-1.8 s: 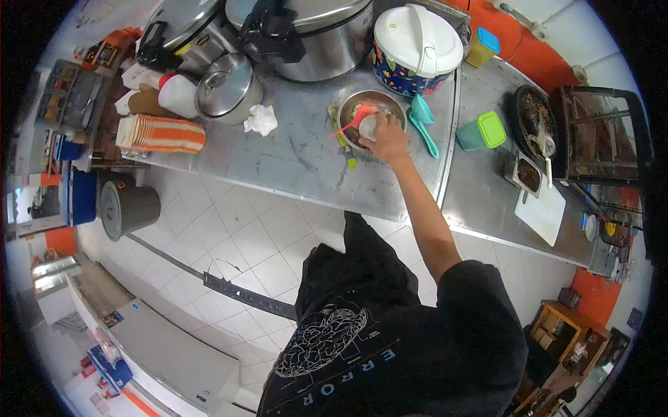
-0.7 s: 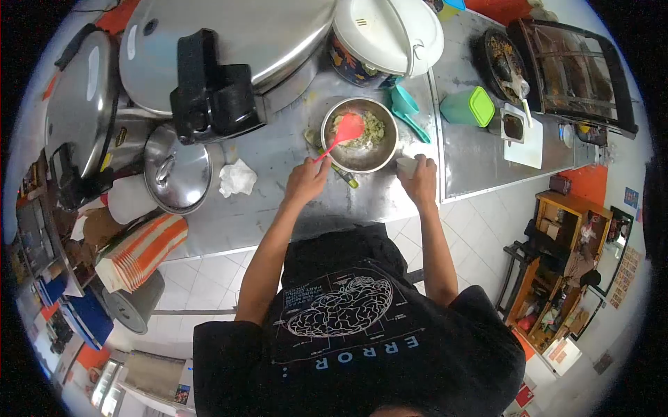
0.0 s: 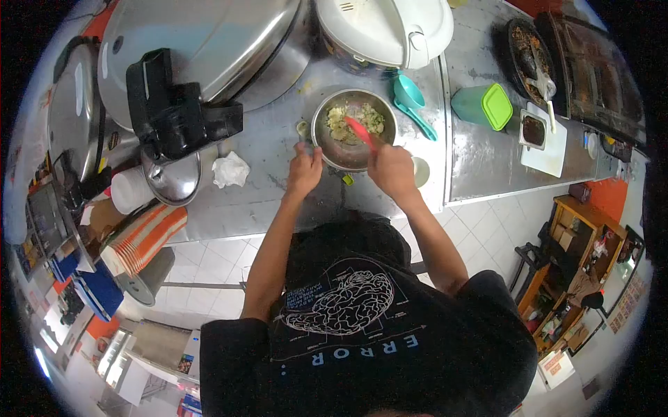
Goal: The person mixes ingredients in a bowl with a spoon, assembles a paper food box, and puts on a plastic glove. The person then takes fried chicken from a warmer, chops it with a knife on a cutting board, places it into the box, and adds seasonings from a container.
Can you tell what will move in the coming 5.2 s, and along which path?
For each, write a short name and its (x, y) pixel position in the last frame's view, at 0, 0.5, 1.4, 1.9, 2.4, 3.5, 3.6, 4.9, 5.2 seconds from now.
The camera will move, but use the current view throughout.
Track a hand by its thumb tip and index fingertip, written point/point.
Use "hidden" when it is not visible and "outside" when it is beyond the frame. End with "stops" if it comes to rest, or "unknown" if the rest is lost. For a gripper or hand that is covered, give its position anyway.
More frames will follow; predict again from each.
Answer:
red plastic spoon: (360, 132) (345, 130) (356, 146) (351, 144) (350, 131) (361, 117) (364, 106) (364, 139) (362, 143)
yellow-green basting brush: (323, 155) (306, 149) stops
left hand: (316, 149)/(307, 144) (325, 151)/(317, 140) (337, 163)/(321, 148) (333, 159)/(322, 140) (328, 154)/(314, 138) (331, 154)/(319, 136) (329, 156)/(317, 138) (330, 158)/(309, 138) (328, 158)/(310, 139)
right hand: (372, 153)/(371, 137) (346, 158)/(343, 132) (361, 168)/(364, 142) (362, 163)/(354, 148) (356, 153)/(349, 139) (365, 152)/(361, 125) (369, 143)/(364, 119) (364, 165)/(367, 162) (368, 160)/(365, 152)

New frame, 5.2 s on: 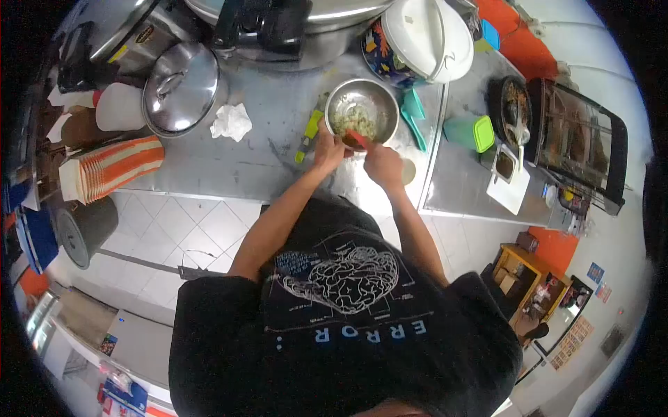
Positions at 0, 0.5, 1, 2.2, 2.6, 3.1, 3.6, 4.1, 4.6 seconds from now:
stainless steel mixing bowl: (362, 115) (359, 117) (361, 119) (367, 132) (367, 132) (366, 134) (367, 134) (366, 136) (366, 142)
red plastic spoon: (357, 139) (367, 131) (369, 133) (362, 126) (385, 134) (380, 140) (354, 139) (362, 142) (384, 129)
left hand: (336, 136)/(325, 114) (348, 150)/(338, 133) (355, 148)/(355, 132) (336, 131)/(334, 126) (335, 139)/(330, 129) (343, 155)/(337, 139) (345, 151)/(339, 136) (337, 153)/(332, 131) (340, 156)/(336, 136)
right hand: (371, 147)/(368, 141) (379, 153)/(376, 142) (373, 151)/(375, 151) (377, 138)/(381, 136) (391, 142)/(392, 138) (385, 146)/(391, 150) (361, 151)/(363, 151) (374, 148)/(372, 133) (390, 143)/(391, 141)

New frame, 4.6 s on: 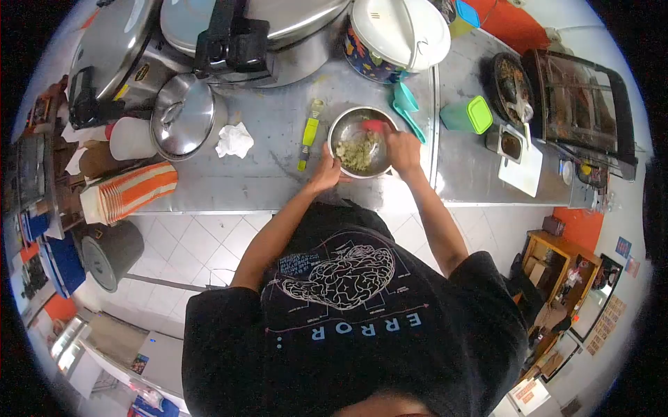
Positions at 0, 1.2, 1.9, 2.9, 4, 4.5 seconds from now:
stainless steel mixing bowl: (363, 142) (365, 151) (478, 128) (519, 133) (478, 176) (471, 178)
red plastic spoon: (376, 126) (358, 155) (460, 145) (504, 143) (460, 175) (467, 162)
left hand: (339, 159)/(334, 141) (345, 162)/(338, 148) (433, 140)/(426, 114) (488, 154)/(475, 135) (449, 206)/(431, 188) (446, 209)/(428, 194)
right hand: (384, 139)/(385, 136) (376, 175)/(376, 171) (487, 172)/(484, 160) (528, 153)/(524, 145) (486, 187)/(482, 174) (495, 178)/(492, 165)

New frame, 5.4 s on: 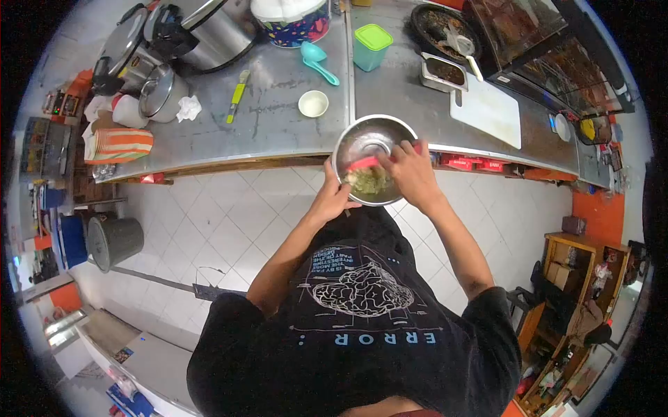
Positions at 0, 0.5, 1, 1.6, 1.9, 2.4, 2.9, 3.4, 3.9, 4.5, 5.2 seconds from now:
stainless steel mixing bowl: (376, 160) (368, 179) (273, 161) (252, 95) stops
red plastic spoon: (367, 163) (375, 161) (307, 158) (271, 99) stops
white paper sheet: (189, 108) (189, 108) (189, 108) (182, 110) (187, 116) (185, 115) (182, 115) (188, 114) (179, 115) (158, 104) (157, 100)
small crumpled white paper: hidden hidden hidden hidden (195, 104) (205, 84) stops
left hand: (353, 183)/(340, 154) (354, 202)/(339, 178) (277, 176)/(267, 175) (220, 143)/(221, 142) (181, 119)/(189, 124) (187, 119)/(186, 124) (184, 117)/(186, 121) (183, 134)/(184, 137) (199, 119)/(201, 121) (196, 117)/(190, 114) (203, 120)/(201, 112)
right hand: (394, 167)/(383, 153) (397, 176)/(387, 161) (318, 162)/(314, 154) (182, 106)/(186, 99) (196, 106)/(199, 105) (204, 101)/(211, 103) (193, 116)/(196, 122) (215, 95)/(219, 99) (189, 105)/(196, 105) (191, 112)/(200, 118) (203, 112)/(217, 111)

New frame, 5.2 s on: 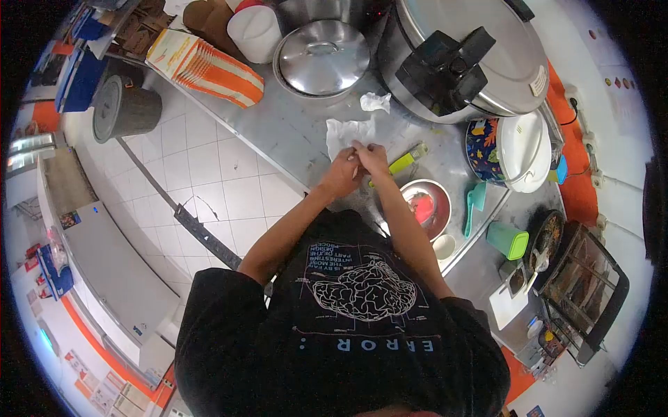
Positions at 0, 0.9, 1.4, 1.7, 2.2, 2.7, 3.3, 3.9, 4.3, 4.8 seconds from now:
stainless steel mixing bowl: (424, 210) (424, 210) (425, 212) (396, 178) (343, 136) (355, 124) (365, 123) (362, 125) stops
red plastic spoon: (423, 211) (423, 211) (437, 220) (408, 183) (343, 134) (365, 121) (373, 135) (364, 140) (372, 126) (355, 135)
white paper sheet: (350, 136) (361, 139) (362, 173) stops
left hand: (354, 165)/(359, 155) (376, 183)/(372, 167) (393, 203)/(392, 182) (360, 178)/(359, 154) (316, 157)/(300, 129) (326, 143)/(314, 111) (332, 144)/(327, 108) stops
right hand: (356, 145)/(365, 150) (439, 178)/(448, 177) (435, 236)/(438, 234) (419, 200)/(424, 188) (360, 141)/(359, 127) (375, 129)/(377, 121) (383, 146)/(379, 134) (376, 146)/(372, 137) (384, 135)/(381, 125) (370, 147)/(364, 131)

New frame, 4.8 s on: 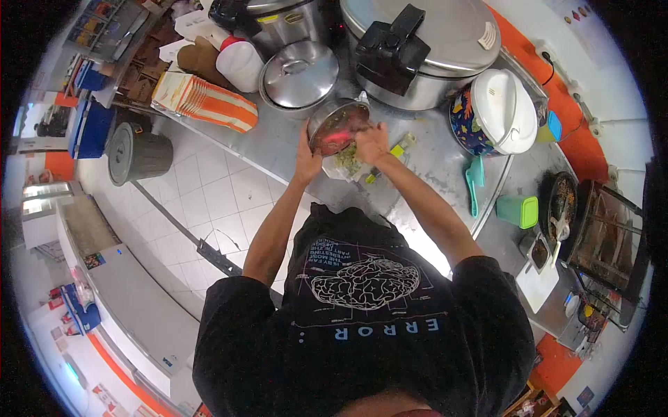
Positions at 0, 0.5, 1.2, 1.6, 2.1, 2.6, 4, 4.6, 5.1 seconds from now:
stainless steel mixing bowl: (338, 126) (333, 120) (336, 114) (336, 110) (336, 114) (336, 108) (324, 122) (425, 183) (435, 186)
red plastic spoon: (340, 137) (337, 139) (345, 121) (347, 97) (341, 109) (352, 118) (348, 151) (428, 199) (448, 196)
left hand: (317, 148)/(307, 119) (316, 145)/(306, 116) (318, 140)/(305, 112) (316, 139)/(303, 109) (318, 140)/(304, 114) (318, 133)/(303, 105) (301, 145)/(296, 115) (403, 179)/(395, 174) (414, 185)/(396, 178)
right hand: (359, 146)/(350, 133) (356, 143)/(348, 136) (366, 132)/(355, 116) (365, 118)/(363, 100) (362, 128)/(351, 113) (369, 124)/(357, 107) (368, 164)/(367, 161) (429, 211)/(436, 211) (451, 209)/(456, 212)

